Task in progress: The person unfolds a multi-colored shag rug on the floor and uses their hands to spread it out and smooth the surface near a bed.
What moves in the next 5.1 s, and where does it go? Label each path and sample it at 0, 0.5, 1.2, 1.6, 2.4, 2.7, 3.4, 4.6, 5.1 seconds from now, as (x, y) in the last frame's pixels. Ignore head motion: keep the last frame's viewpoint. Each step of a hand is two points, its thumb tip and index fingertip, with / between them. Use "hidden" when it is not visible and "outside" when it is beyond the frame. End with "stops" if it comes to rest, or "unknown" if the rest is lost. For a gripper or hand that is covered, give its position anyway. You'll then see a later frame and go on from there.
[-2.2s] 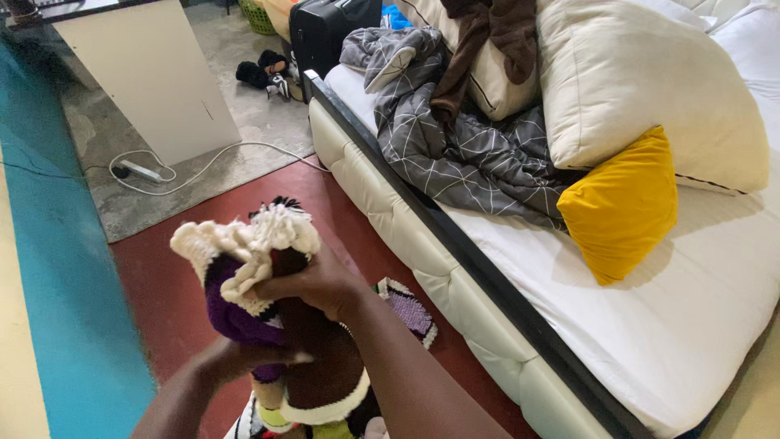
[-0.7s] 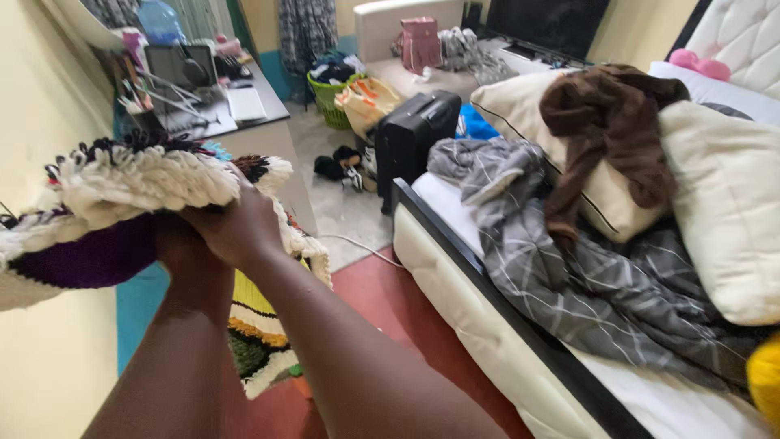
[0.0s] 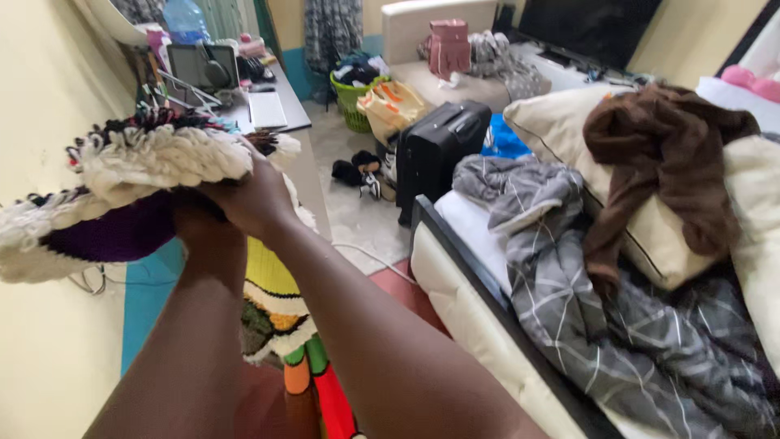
multi-colored patchwork shag rug: (268, 280) (229, 200) (316, 332) (328, 369) (341, 415) outside outside outside outside
left hand: (195, 146)/(186, 139) (204, 92)/(188, 81) (189, 362)/(190, 362) (218, 428)/(218, 434) outside outside outside outside outside
right hand: (190, 179)/(208, 139) (152, 59)/outside (407, 277)/(401, 275) (398, 396)/(409, 355) outside outside outside outside outside

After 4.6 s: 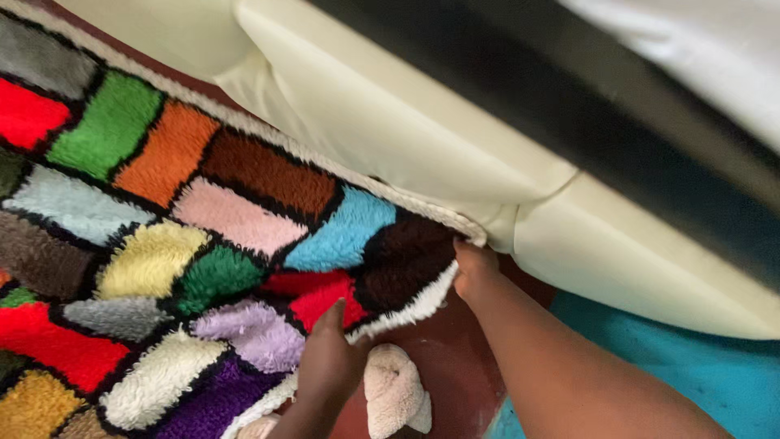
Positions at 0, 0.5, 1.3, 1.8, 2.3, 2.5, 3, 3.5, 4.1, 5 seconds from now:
multi-colored patchwork shag rug: (158, 238) (216, 249) (253, 243) (175, 280) (175, 280) (166, 301) (183, 303) (148, 306) (180, 351) (134, 365)
left hand: (368, 337)/(336, 295) (383, 303)/(352, 264) (375, 305)/(380, 276) (203, 397)/(199, 358) outside outside outside outside outside outside
right hand: (452, 238)/(459, 248) (402, 229)/(396, 231) (389, 279)/(399, 257) (224, 368)/(183, 347) outside outside outside outside outside outside

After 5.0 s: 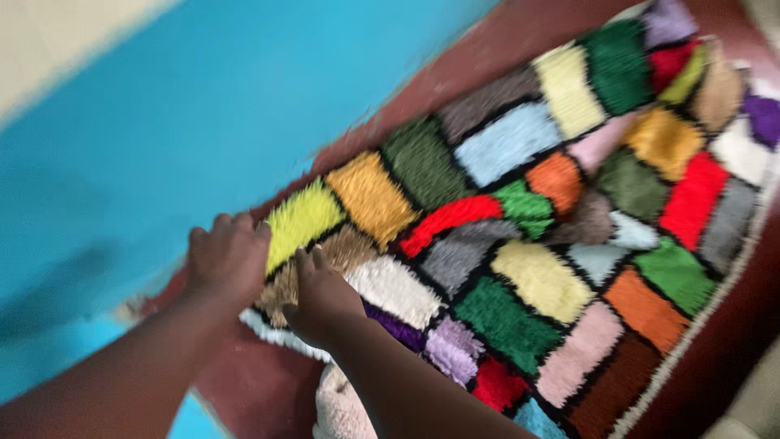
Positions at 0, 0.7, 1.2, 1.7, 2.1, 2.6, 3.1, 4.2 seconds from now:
left hand: (250, 252)/(256, 238) (600, 43)/(596, 29) outside outside outside outside outside outside
right hand: (284, 311)/(301, 252) (552, 139)/(612, 72) outside outside outside outside outside outside

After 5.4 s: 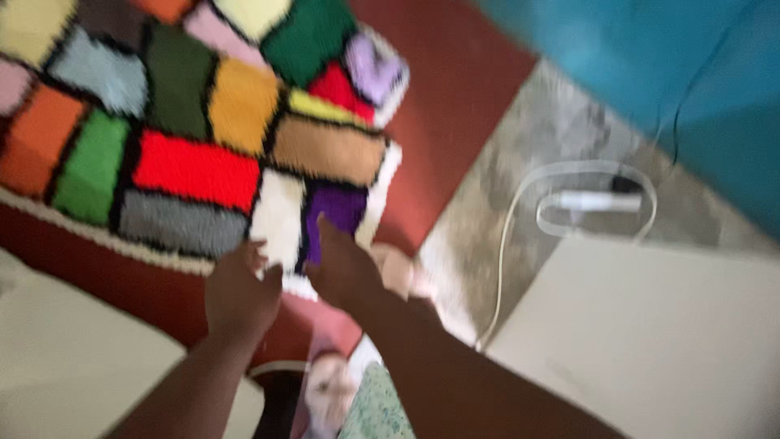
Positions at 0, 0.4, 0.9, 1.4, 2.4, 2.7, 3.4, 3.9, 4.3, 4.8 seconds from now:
multi-colored patchwork shag rug: (171, 110) (171, 110) (292, 228) (251, 253) (200, 179) (211, 85) (319, 57) (321, 28) (384, 12) (396, 45)
left hand: (279, 268)/(264, 247) (332, 307)/(318, 296) (351, 297)/(344, 263) (273, 354)/(271, 359) (321, 272)/(317, 259) (347, 160)/(337, 148) (397, 103)/(375, 67) (405, 15)/(399, 24) (483, 0)/outside (474, 89)/(458, 76)
right hand: (307, 267)/(324, 216) (336, 310)/(357, 271) (358, 302)/(365, 272) (333, 330)/(341, 298) (347, 282)/(363, 251) (364, 198)/(384, 171) (407, 120)/(419, 102) (416, 98)/(438, 85) (476, 39)/(512, 45) (466, 103)/(499, 100)

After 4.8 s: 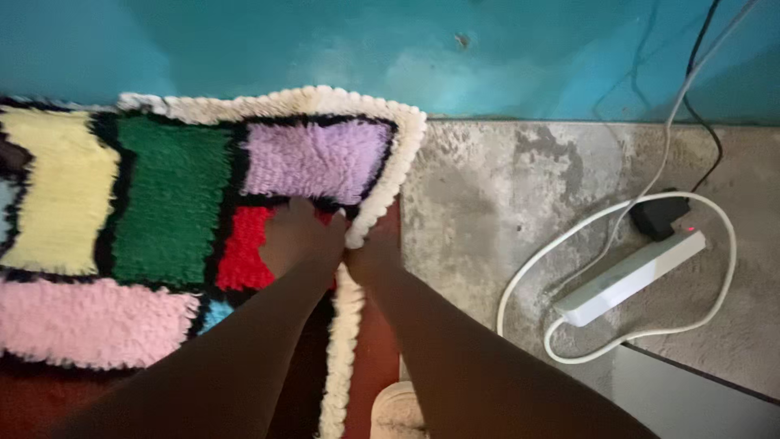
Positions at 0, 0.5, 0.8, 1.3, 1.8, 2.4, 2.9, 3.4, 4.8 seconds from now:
multi-colored patchwork shag rug: (165, 250) (213, 278) (206, 301) outside outside outside outside outside outside
left hand: (339, 219)/(306, 213) (387, 284)/(343, 260) (382, 362)/(352, 355) outside outside outside outside outside outside
right hand: (345, 236)/(394, 196) (392, 242)/(425, 222) (414, 252)/(429, 237) outside outside outside outside outside outside

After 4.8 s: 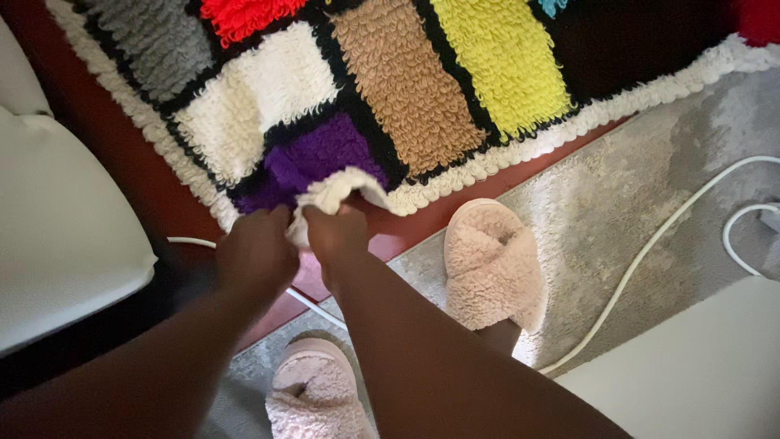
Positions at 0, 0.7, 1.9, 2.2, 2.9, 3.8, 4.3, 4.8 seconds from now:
multi-colored patchwork shag rug: (329, 67) (355, 51) outside outside outside outside outside outside
left hand: (290, 244)/(273, 205) (256, 290)/(269, 261) (264, 201)/(276, 155) (192, 163)/(190, 129) unknown
right hand: (299, 207)/(309, 215) (356, 248)/(369, 248) (411, 184)/(425, 129) (321, 240)/(339, 167) unknown

